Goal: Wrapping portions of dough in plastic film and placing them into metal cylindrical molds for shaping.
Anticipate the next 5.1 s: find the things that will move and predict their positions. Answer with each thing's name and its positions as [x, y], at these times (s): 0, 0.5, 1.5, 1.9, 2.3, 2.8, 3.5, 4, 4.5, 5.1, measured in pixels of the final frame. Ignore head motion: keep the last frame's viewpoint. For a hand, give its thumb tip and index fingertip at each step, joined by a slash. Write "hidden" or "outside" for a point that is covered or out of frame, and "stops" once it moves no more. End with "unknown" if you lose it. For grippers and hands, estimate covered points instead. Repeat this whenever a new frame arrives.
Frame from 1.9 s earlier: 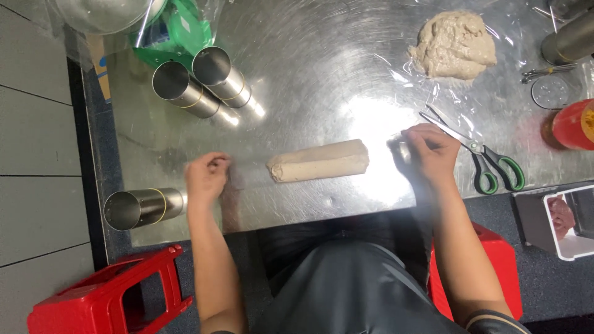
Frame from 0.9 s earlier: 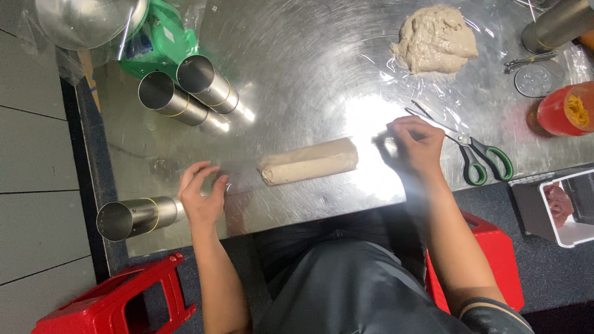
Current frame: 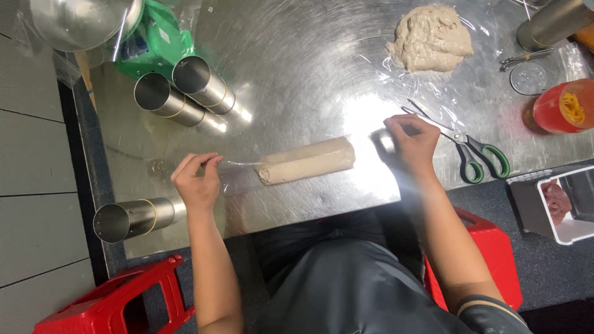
dough log wrapped in plastic film: [306, 161] [304, 158] [302, 163] [301, 163] [300, 161] [307, 159] [307, 160] [319, 162] [302, 161] [302, 158]
left hand: [219, 151]/[219, 157] [317, 189]/[316, 181] [261, 169]/[262, 149] [242, 162]/[244, 151] [234, 167]/[238, 138] [302, 179]/[298, 150] [245, 166]/[240, 172] [262, 216]/[266, 225] [305, 233]/[303, 242] [316, 227]/[323, 234]
right hand: [377, 123]/[379, 126] [373, 120]/[380, 115] [315, 158]/[306, 132] [313, 147]/[314, 137] [337, 136]/[335, 115] [384, 147]/[410, 124] [371, 124]/[379, 129] [358, 81]/[367, 87] unknown

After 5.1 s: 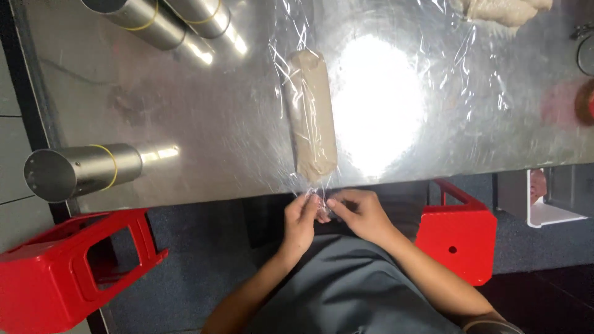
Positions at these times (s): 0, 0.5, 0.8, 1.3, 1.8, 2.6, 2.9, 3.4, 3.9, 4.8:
left hand: [316, 199]/[323, 207] [313, 210]/[298, 207] [312, 206]/[314, 210] [319, 203]/[322, 210] [310, 200]/[312, 203] [318, 199]/[313, 188] [313, 194]/[287, 171] [315, 196]/[313, 195] [311, 198]/[315, 198] [305, 205]/[307, 207]
right hand: [328, 202]/[330, 209] [333, 206]/[331, 203] [340, 205]/[335, 204] [347, 196]/[335, 200] [334, 205]/[330, 204] [338, 209]/[334, 206] [339, 210]/[334, 206] [337, 210]/[331, 208] [339, 206]/[330, 205] [334, 209]/[330, 212]

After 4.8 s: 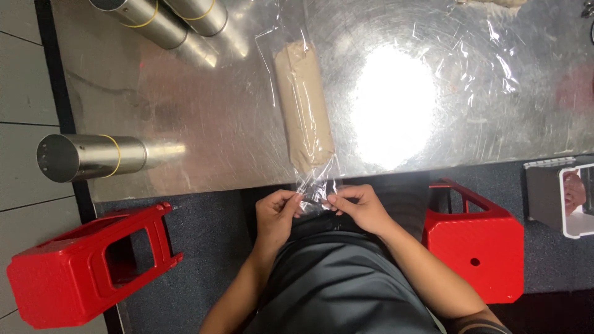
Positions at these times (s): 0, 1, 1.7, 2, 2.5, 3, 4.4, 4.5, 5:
left hand: [300, 195]/[302, 197] [309, 187]/[319, 189] [328, 188]/[332, 184] [332, 187]/[328, 186] [322, 183]/[330, 192] [312, 187]/[311, 200] [313, 187]/[323, 189] [312, 187]/[322, 189] [318, 178]/[324, 176]
right hand: [329, 199]/[326, 203] [315, 191]/[316, 189] [327, 192]/[331, 200] [329, 196]/[325, 196] [343, 179]/[337, 182] [322, 183]/[324, 190] [319, 179]/[316, 175] [312, 182]/[315, 175] [315, 192]/[311, 186]

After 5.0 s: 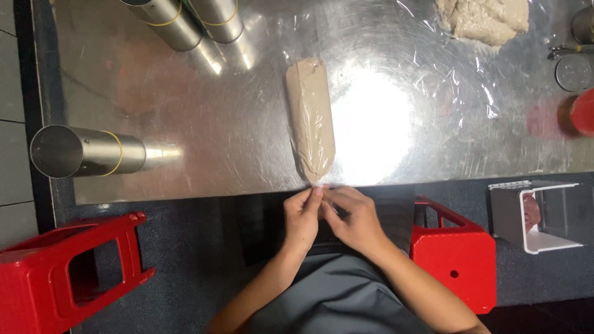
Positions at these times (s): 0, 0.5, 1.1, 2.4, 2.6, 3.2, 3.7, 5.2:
left hand: [321, 188]/[325, 187] [316, 202]/[316, 211] [314, 203]/[315, 216] [326, 212]/[320, 220] [327, 212]/[321, 220] [328, 212]/[325, 220] [312, 212]/[316, 233] [315, 197]/[321, 201]
right hand: [321, 201]/[318, 196] [310, 183]/[316, 192] [301, 177]/[307, 188] [315, 176]/[321, 179] [315, 179]/[323, 183] [327, 176]/[334, 186] [318, 195]/[302, 200] [314, 183]/[318, 195]

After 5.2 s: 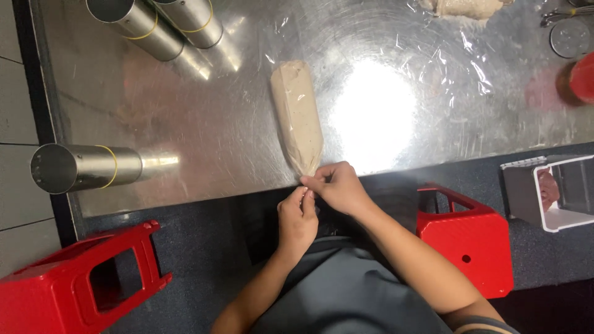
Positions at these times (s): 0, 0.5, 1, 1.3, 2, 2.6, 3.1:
left hand: [308, 191]/[316, 195] [302, 191]/[313, 208] [292, 181]/[302, 189] [300, 185]/[303, 189] [308, 183]/[305, 177] [305, 177]/[315, 179] [301, 185]/[305, 183]
right hand: [304, 178]/[309, 189] [308, 180]/[309, 189] [309, 176]/[314, 186] [316, 180]/[315, 187] [311, 184]/[323, 197] [328, 182]/[325, 177] [308, 184]/[312, 184]

